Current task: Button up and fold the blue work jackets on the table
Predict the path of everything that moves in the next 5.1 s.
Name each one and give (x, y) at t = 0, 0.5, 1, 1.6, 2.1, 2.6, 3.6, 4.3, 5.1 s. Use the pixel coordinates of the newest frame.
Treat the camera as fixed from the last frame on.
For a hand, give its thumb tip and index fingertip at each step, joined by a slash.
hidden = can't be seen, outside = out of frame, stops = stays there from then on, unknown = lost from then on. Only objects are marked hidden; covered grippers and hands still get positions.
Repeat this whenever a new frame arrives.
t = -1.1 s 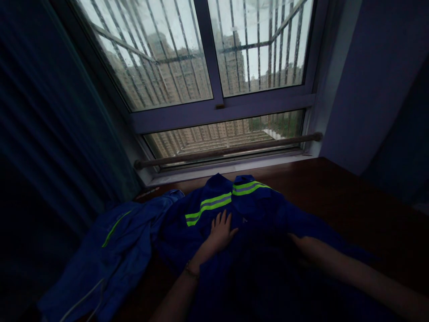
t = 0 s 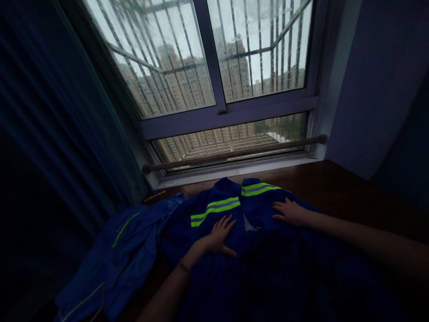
dark blue work jacket with reflective stripes: (258, 250) (256, 243) stops
left hand: (233, 257)/(236, 220) (238, 210)/(238, 204) (238, 205)/(240, 202) (240, 199)/(237, 200) (240, 199)/(237, 201) (241, 199)/(238, 203) (237, 203)/(231, 198) (235, 204)/(234, 195) (236, 200)/(237, 199)
right hand: (273, 216)/(272, 210) (244, 203)/(242, 201) (240, 209)/(243, 201) (246, 200)/(242, 199) (242, 201)/(239, 201) (242, 203)/(239, 203) (242, 205)/(238, 199) stops

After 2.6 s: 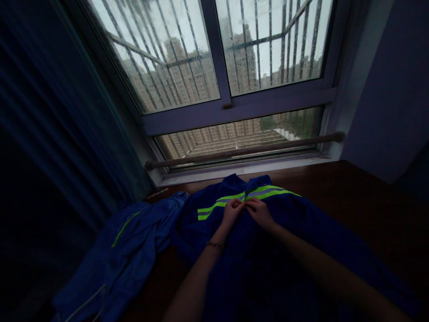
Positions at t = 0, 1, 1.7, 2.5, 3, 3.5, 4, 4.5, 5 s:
left hand: (245, 202)/(243, 206) (241, 206)/(235, 201) (239, 207)/(239, 198) (240, 203)/(241, 202) (241, 202)/(243, 202) (254, 201)/(254, 195) (251, 216)/(252, 214) stops
right hand: (247, 207)/(243, 206) (247, 209)/(242, 202) (246, 211)/(242, 201) (248, 211)/(243, 202) (256, 232)/(260, 229) (264, 216)/(263, 212) (263, 215)/(262, 213) (262, 209)/(257, 213) (256, 213)/(253, 213)

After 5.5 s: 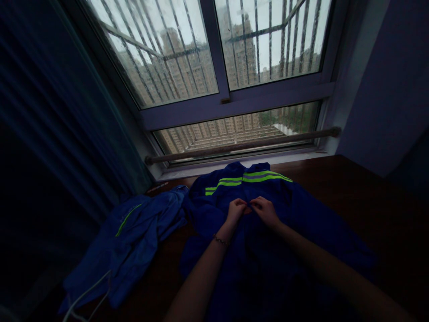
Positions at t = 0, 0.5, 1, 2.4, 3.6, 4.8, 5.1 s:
dark blue work jacket with reflective stripes: (259, 233) (259, 233) (258, 233) (259, 234) (262, 220) stops
left hand: (247, 207)/(246, 204) (248, 204)/(244, 204) (247, 205)/(241, 202) (251, 211)/(252, 196) (253, 221)/(256, 215) (255, 219)/(252, 216) (253, 220)/(250, 217)
right hand: (253, 205)/(249, 204) (252, 211)/(251, 206) (251, 211)/(252, 207) (257, 229)/(260, 228) (262, 219)/(263, 215) (257, 217)/(254, 217) (256, 219)/(253, 219)

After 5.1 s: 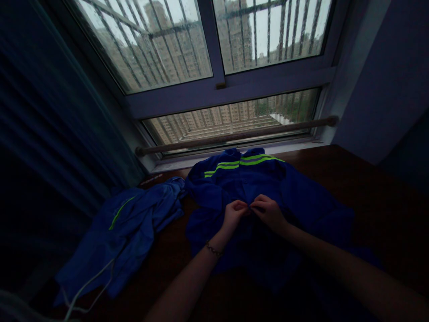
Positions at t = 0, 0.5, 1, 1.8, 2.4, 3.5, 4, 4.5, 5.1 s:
left hand: (251, 209)/(247, 207) (249, 206)/(245, 204) (245, 205)/(242, 202) (247, 208)/(241, 202) (248, 206)/(244, 201) (252, 262)/(260, 257) (252, 265)/(251, 252) (248, 306)/(248, 302) (251, 241)/(255, 240)
right hand: (254, 208)/(250, 208) (254, 210)/(250, 206) (253, 212)/(248, 205) (254, 212)/(245, 200) (255, 209)/(250, 195) (266, 214)/(262, 215) unknown

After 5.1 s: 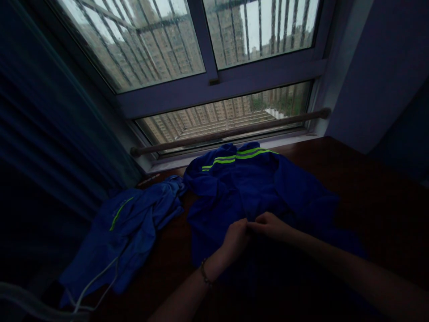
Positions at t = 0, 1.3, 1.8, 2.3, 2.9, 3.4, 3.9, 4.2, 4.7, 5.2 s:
left hand: (251, 231)/(254, 231) (252, 223)/(250, 221) (251, 220)/(248, 217) (248, 223)/(243, 217) (249, 226)/(243, 220) (241, 213)/(240, 205) (244, 222)/(247, 203) (240, 219)/(244, 203) (252, 246)/(253, 241) (248, 215)/(243, 214)
right hand: (250, 228)/(259, 234) (254, 218)/(253, 218) (254, 222)/(254, 219) (254, 226)/(250, 222) (251, 218)/(253, 223) (250, 225)/(252, 225) (256, 244)/(250, 237) (251, 240)/(256, 239) (257, 206)/(253, 214) (256, 213)/(253, 217)

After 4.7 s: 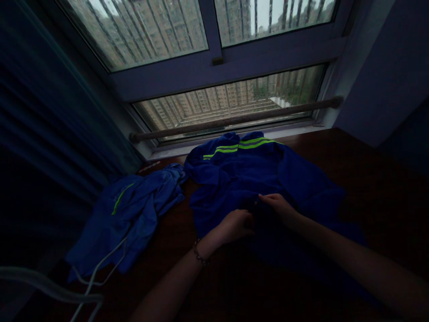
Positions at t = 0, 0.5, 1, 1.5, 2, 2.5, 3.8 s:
left hand: (253, 234)/(254, 229) (250, 204)/(245, 203) (248, 205)/(246, 205) (253, 212)/(250, 211) (254, 211)/(251, 210) (250, 210)/(243, 206) (253, 213)/(249, 212)
right hand: (260, 196)/(255, 204) (259, 203)/(255, 206) (258, 207)/(251, 206) (256, 209)/(254, 209) (256, 213)/(256, 213) (253, 213)/(251, 207) (258, 208)/(258, 211)

